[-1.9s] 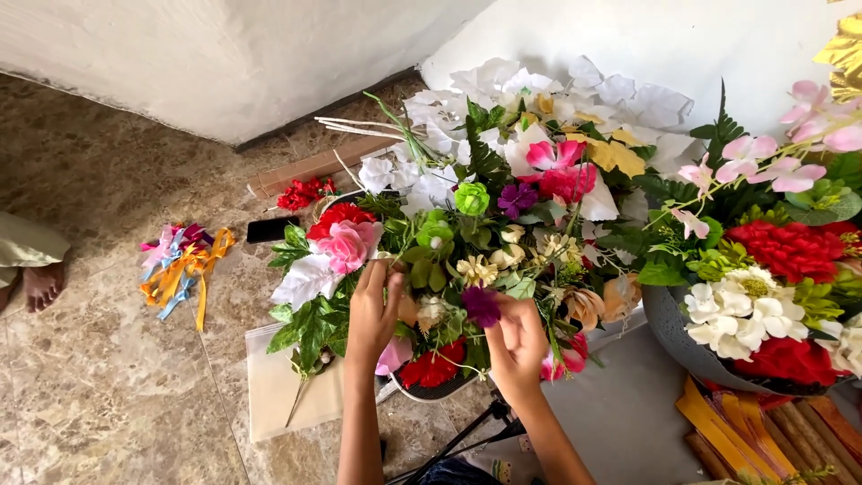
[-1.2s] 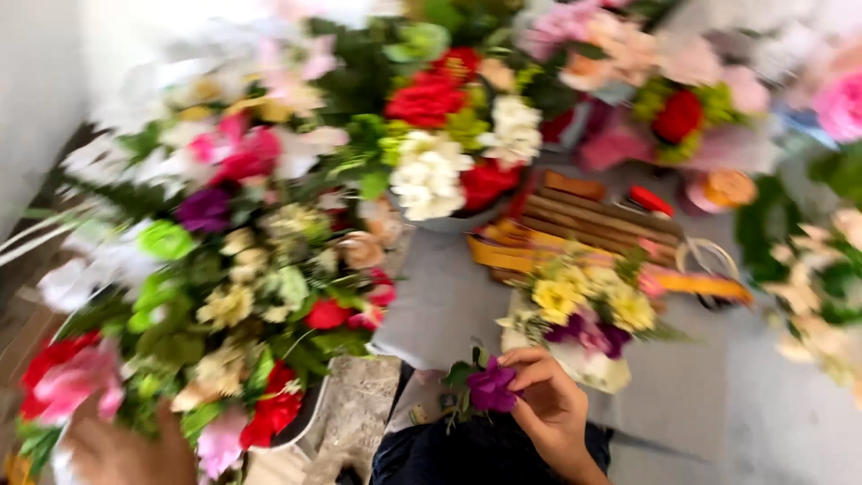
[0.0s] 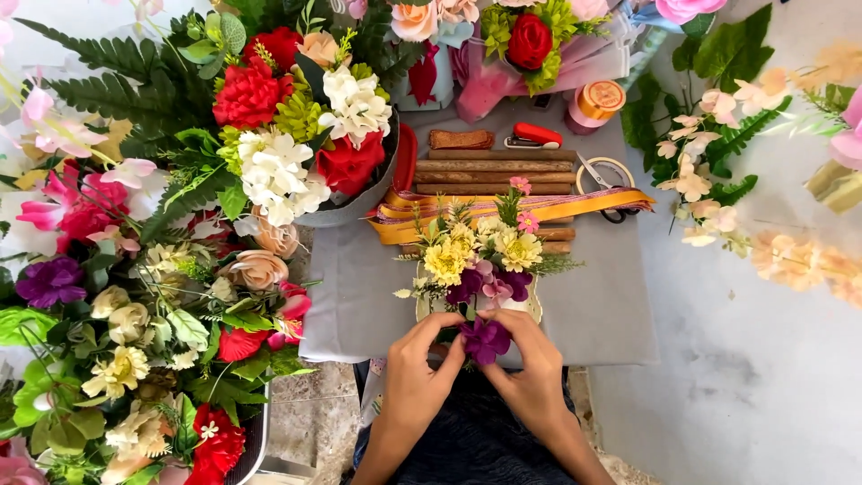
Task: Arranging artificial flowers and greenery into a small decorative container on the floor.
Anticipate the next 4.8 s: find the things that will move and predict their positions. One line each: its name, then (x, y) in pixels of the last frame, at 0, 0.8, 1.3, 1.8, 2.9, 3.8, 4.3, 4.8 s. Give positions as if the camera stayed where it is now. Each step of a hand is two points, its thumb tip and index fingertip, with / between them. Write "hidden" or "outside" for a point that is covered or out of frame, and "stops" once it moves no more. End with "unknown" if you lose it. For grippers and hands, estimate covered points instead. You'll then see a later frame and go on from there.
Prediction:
purple artificial flower with leaves: (486, 339) (478, 340) (490, 332) (502, 312) (508, 306) (511, 312) (530, 309) (499, 317)
left hand: (461, 344)/(461, 321) (465, 336)/(455, 304) (442, 317)/(435, 301) (457, 288)/(419, 231) (441, 297)/(413, 241) stops
right hand: (477, 359)/(485, 313) (481, 352)/(479, 318) (481, 340)/(501, 318) (491, 314)/(504, 300) (501, 317)/(504, 291) (505, 325)/(508, 297) (518, 323)/(522, 297) (497, 329)/(502, 301)

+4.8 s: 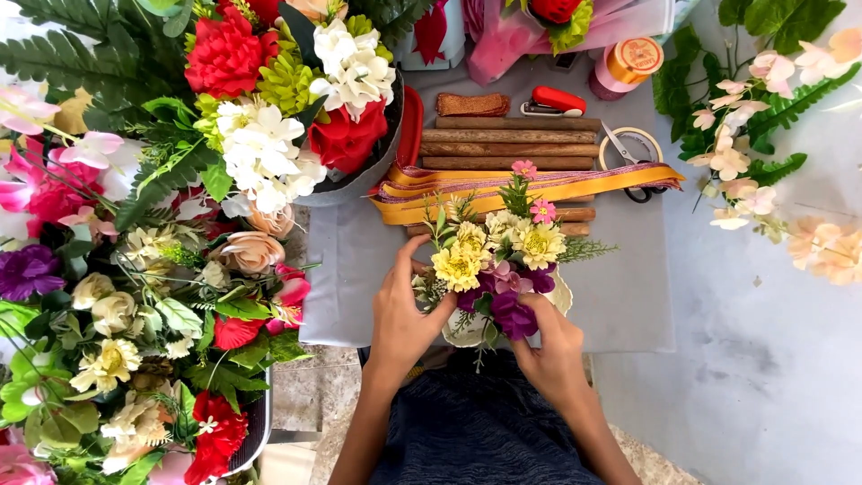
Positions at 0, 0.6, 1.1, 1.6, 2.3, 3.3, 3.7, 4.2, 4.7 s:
purple artificial flower with leaves: (513, 315) (531, 321) (513, 322) (532, 312) (547, 313) (507, 319) (502, 310) (516, 302) (516, 293)
right hand: (510, 327)/(517, 299) (522, 333)/(538, 307) (502, 328)/(516, 307) (527, 325)/(527, 294) (543, 322)/(540, 292) (509, 325)/(509, 302) (505, 318)/(509, 289) (505, 344)/(522, 292) (512, 308)/(524, 287)

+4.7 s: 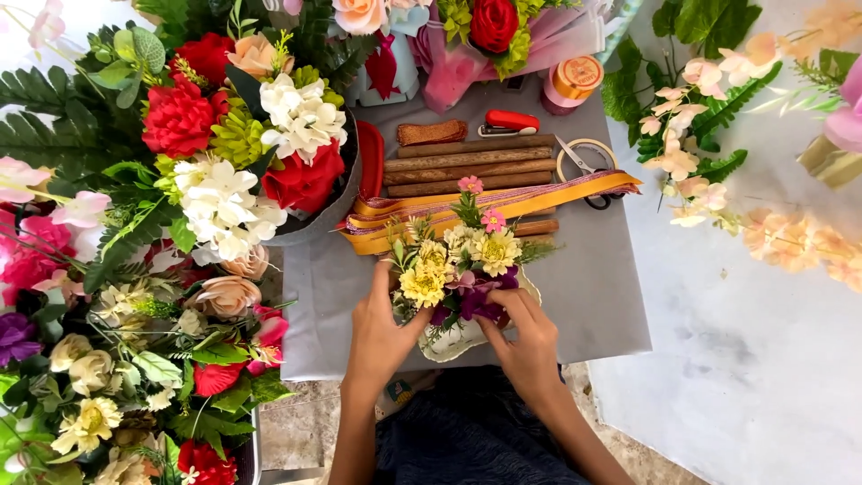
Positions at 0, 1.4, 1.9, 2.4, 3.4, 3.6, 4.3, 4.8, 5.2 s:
purple artificial flower with leaves: (478, 304) (470, 309) (475, 312) (474, 311) (484, 315) (483, 314) (480, 321) (481, 325) (473, 326)
small mauve-pink blossom sprig: (466, 282) (466, 282) (466, 282) (470, 284) (474, 284) (474, 283) (477, 288) (494, 301) (511, 313)
left hand: (426, 314)/(397, 260) (456, 338)/(443, 326) (458, 329)/(469, 303) (457, 333)/(469, 309) (462, 333)/(471, 314) (461, 330)/(470, 313) (471, 329)/(467, 324) (472, 313)/(464, 316) (475, 328)/(481, 317)
right hand: (478, 320)/(486, 298) (483, 322)/(496, 307) (503, 303)/(506, 290) (484, 291)/(489, 285) (490, 280)/(494, 272) (490, 280)/(482, 266) (496, 290)/(492, 278) (506, 296)/(504, 290) (517, 312)/(512, 303)

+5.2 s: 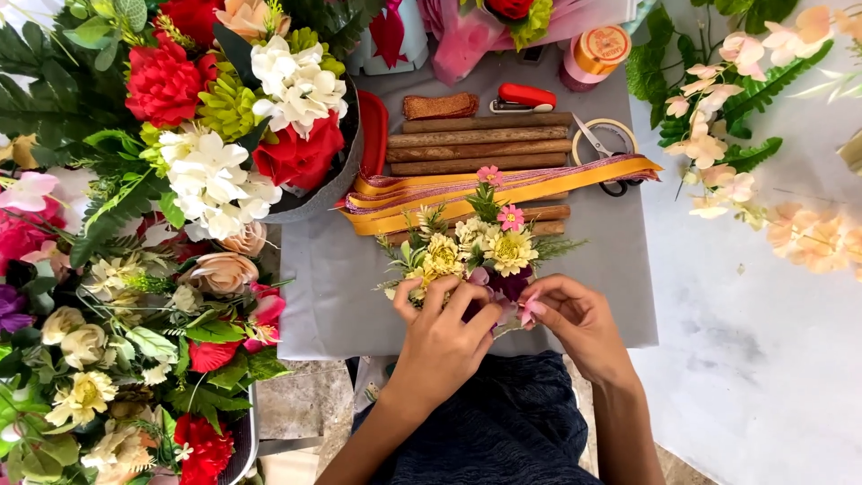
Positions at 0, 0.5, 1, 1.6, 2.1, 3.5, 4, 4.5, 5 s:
purple artificial flower with leaves: (485, 323) (474, 325) (463, 326) (467, 326) (466, 329) (465, 328) stops
small mauve-pink blossom sprig: (527, 311) (502, 321) (499, 316) (483, 309) (480, 310) (478, 306) (481, 303) stops
left hand: (487, 324)/(494, 314) (485, 316)/(477, 319) (475, 313)/(464, 323) (476, 322)/(465, 321) (476, 320)/(467, 318) (476, 328)/(468, 297) stops
right hand: (531, 309)/(526, 299) (509, 326)/(503, 315) (511, 322)/(506, 311) (492, 313)/(491, 296) (483, 306)/(486, 290) (480, 314)/(477, 300) (492, 304)/(481, 297) (484, 317)/(480, 303) (485, 318)/(481, 301)

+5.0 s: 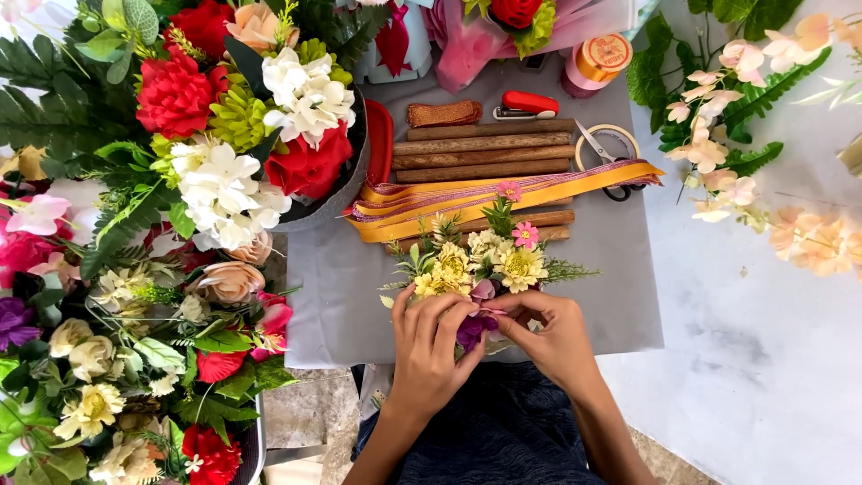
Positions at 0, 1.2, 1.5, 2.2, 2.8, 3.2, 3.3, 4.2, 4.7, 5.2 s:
left hand: (480, 332)/(472, 303) (470, 333)/(450, 293) (480, 341)/(451, 294) (470, 324)/(456, 299) (477, 331)/(459, 302) (472, 338)/(453, 291) (470, 341)/(446, 286) (463, 341)/(444, 285) (451, 335)/(442, 284) (452, 338)/(444, 283)
right hand: (492, 324)/(487, 308) (487, 315)/(481, 303) (485, 322)/(486, 291) (477, 307)/(481, 291) (485, 326)/(486, 316) (474, 339)/(481, 327) (477, 337)/(479, 328) (474, 346)/(483, 325) (474, 335)/(475, 328) (476, 335)/(476, 331)

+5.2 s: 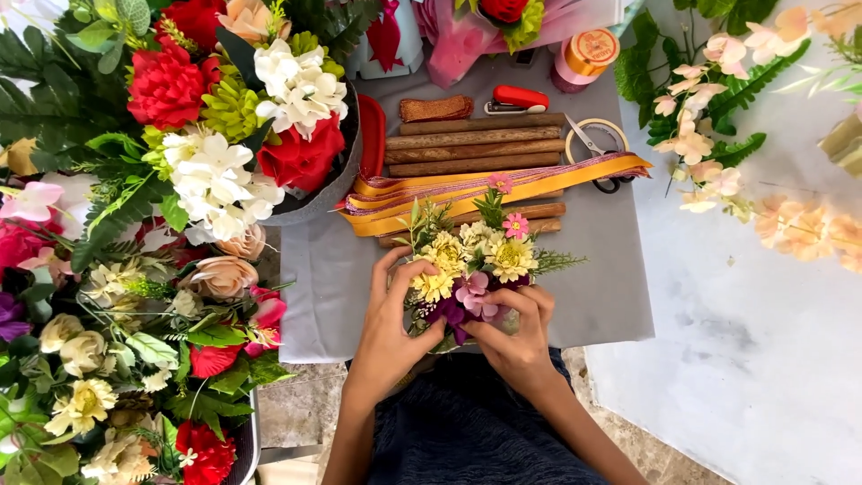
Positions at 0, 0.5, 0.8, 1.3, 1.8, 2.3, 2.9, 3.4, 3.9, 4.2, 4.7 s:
left hand: (444, 327)/(436, 273) (442, 308)/(426, 269) (428, 301)/(423, 266) (427, 302)/(422, 265) (429, 300)/(422, 266) (422, 302)/(419, 263) (433, 309)/(428, 269) (443, 317)/(433, 302) (430, 325)/(430, 309) (444, 315)/(415, 297) (443, 315)/(414, 295)
right hand: (468, 325)/(468, 321) (484, 335)/(480, 319) (475, 338)/(473, 322) (472, 353)/(467, 328) (482, 337)/(470, 315) (469, 337)/(468, 321) (474, 332)/(469, 315) (477, 326)/(481, 318) (457, 330)/(457, 311) (463, 328)/(461, 315) (468, 327)/(453, 315)

